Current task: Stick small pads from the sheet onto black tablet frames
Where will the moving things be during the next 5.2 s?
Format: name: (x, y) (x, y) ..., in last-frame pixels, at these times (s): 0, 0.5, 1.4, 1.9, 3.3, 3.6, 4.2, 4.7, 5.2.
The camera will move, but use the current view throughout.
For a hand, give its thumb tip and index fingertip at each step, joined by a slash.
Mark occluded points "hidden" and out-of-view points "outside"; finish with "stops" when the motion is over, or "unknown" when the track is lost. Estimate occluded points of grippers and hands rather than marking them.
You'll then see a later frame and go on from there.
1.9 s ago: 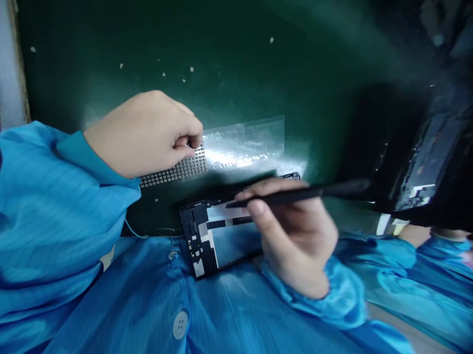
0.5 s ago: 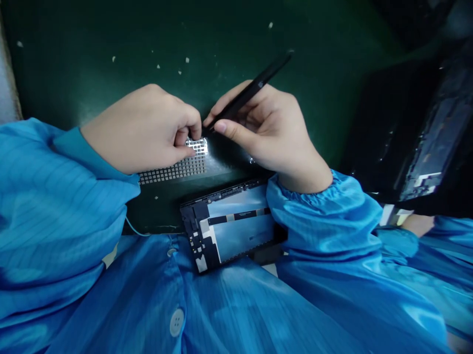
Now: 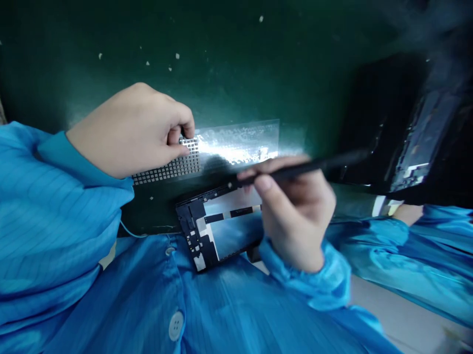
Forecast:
black tweezers: (299, 169) (269, 218) (241, 98) (324, 188) (363, 147) (328, 190) (237, 107) (251, 103) (347, 250)
black tablet frame: (234, 219) (234, 219) (234, 219) (234, 219) (234, 219) (234, 219) (234, 219) (234, 219) (258, 215)
left hand: (186, 147)/(185, 142) (190, 147)/(185, 141) (188, 147)/(185, 143) (190, 147)/(182, 138) (190, 150)/(181, 139) (184, 151)/(176, 138) (185, 152)/(181, 140) (185, 150)/(180, 138) (243, 232)/(212, 204)
right hand: (243, 172)/(249, 160) (230, 204)/(236, 197) (203, 138)/(213, 124) (277, 180)/(288, 175) (298, 147)/(307, 144) (283, 178)/(294, 174) (202, 141)/(206, 132) (213, 146)/(221, 131) (314, 238)/(319, 237)

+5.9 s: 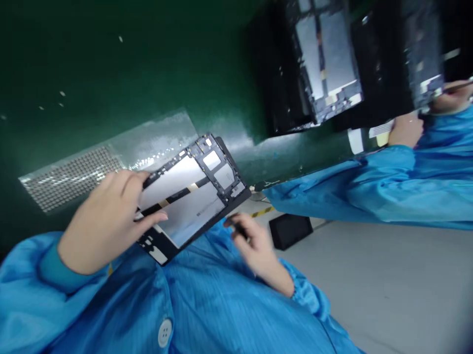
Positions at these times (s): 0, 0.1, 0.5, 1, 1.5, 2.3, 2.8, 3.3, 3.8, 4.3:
black tweezers: (240, 230) (222, 255) hidden hidden hidden (101, 127) (91, 123) (155, 188) (93, 125) (91, 130)
clear sheet of small pads: (112, 160) (112, 160) (105, 161) (61, 169) (87, 168) (120, 166) (126, 166) (127, 160) (127, 165) (122, 166)
black tablet frame: (188, 199) (198, 206) outside (304, 63) stops
black tablet frame: hidden outside outside outside (118, 129) (162, 200) stops
left hand: (171, 217)/(160, 182) (179, 219)/(166, 182) (157, 174)/(152, 160) (133, 154)/(134, 134) (54, 114)/(70, 96) (104, 162)/(106, 164) (104, 160)/(106, 162) (103, 159)/(100, 162) (108, 162)/(103, 159) (104, 160)/(104, 164)
right hand: (229, 234)/(225, 232) (217, 242)/(221, 229) outside outside (210, 168)/(202, 215) (97, 154)/(96, 153) (99, 155)/(98, 152) (145, 197)/(136, 192) (93, 158)/(97, 152) (91, 162)/(98, 153)

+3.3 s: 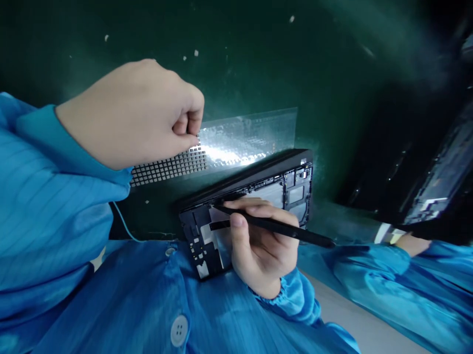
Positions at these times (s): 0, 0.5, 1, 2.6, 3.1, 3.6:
black tweezers: (275, 225) (267, 106) (253, 109) (265, 111) (345, 200) (323, 131)
left hand: (189, 134)/(176, 132) (191, 141)/(181, 131) (190, 137)/(184, 139) (235, 140)/(182, 137) unknown
right hand: (232, 215)/(242, 213) (217, 144)/(220, 136) (213, 148)/(217, 136) (226, 147)/(230, 139) (295, 186)/(309, 181) (254, 164)/(257, 153)

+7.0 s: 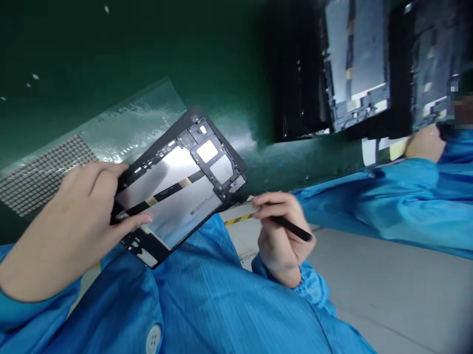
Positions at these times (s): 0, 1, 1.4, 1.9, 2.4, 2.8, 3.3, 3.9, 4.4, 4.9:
black tweezers: (282, 220) hidden hidden (190, 154) (57, 117) (36, 105) (110, 178) (108, 190) (30, 108) (112, 155)
clear sheet of small pads: (92, 148) (87, 163) (115, 156) (115, 156) (125, 163) (123, 163) (125, 160) (125, 159) (124, 162) (127, 159)
black tablet frame: (177, 187) (328, 55) stops
black tablet frame: hidden outside outside (150, 208) (141, 202) stops
left hand: (154, 220)/(132, 169) (108, 145)/(116, 130) outside/(30, 35) (105, 199)/(112, 183) (78, 162)/(85, 167) (73, 158)/(81, 167) (78, 158)/(80, 166) (80, 155)/(78, 166) (75, 156)/(79, 167) (74, 157)/(81, 164)
right hand: (248, 214)/(242, 219) outside outside/(62, 19) (176, 169)/(181, 170) (56, 149)/(62, 142) (37, 145)/(59, 135) (111, 189)/(95, 179) (110, 202)/(82, 191) (35, 156)/(58, 139) (112, 168)/(104, 163)

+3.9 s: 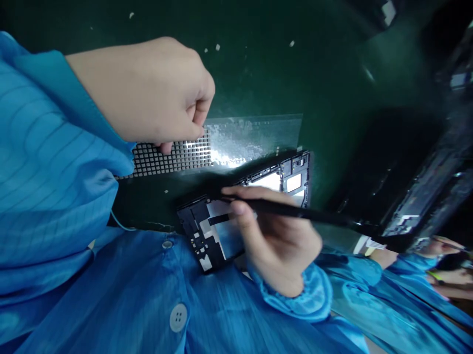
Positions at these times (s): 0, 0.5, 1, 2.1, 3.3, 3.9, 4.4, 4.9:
black tweezers: (288, 210) (272, 73) (321, 181) (274, 81) (374, 182) (270, 96) (365, 173) (350, 190)
clear sheet of small pads: (211, 147) (210, 150) (210, 147) (211, 152) hidden (209, 153) (200, 144) (197, 143)
left hand: (199, 125)/(185, 134) (199, 126)/(188, 135) (193, 124)/(183, 130) (200, 110)/(193, 120) unknown
right hand: (231, 202)/(237, 187) (217, 120)/(220, 106) (271, 177)/(275, 172) (220, 125)/(220, 115) (287, 173)/(296, 162) (209, 133)/(222, 119) (323, 167)/(325, 163) (297, 176)/(305, 169)

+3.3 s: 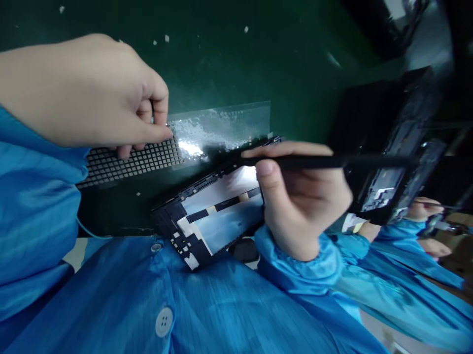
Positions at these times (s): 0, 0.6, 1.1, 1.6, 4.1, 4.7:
black tweezers: (321, 161) (214, 86) (321, 153) (310, 171) (316, 241) outside
clear sheet of small pads: hidden (188, 151) (179, 143) (176, 143) (129, 116) (129, 116)
black tablet frame: (218, 204) (218, 204) (218, 204) (218, 204) (234, 196) (365, 45)
right hand: (249, 162)/(253, 150) (161, 131)/(179, 115) (285, 152)/(287, 148) (263, 163)/(268, 156) (295, 233)/(290, 236) (423, 95)/(419, 85)

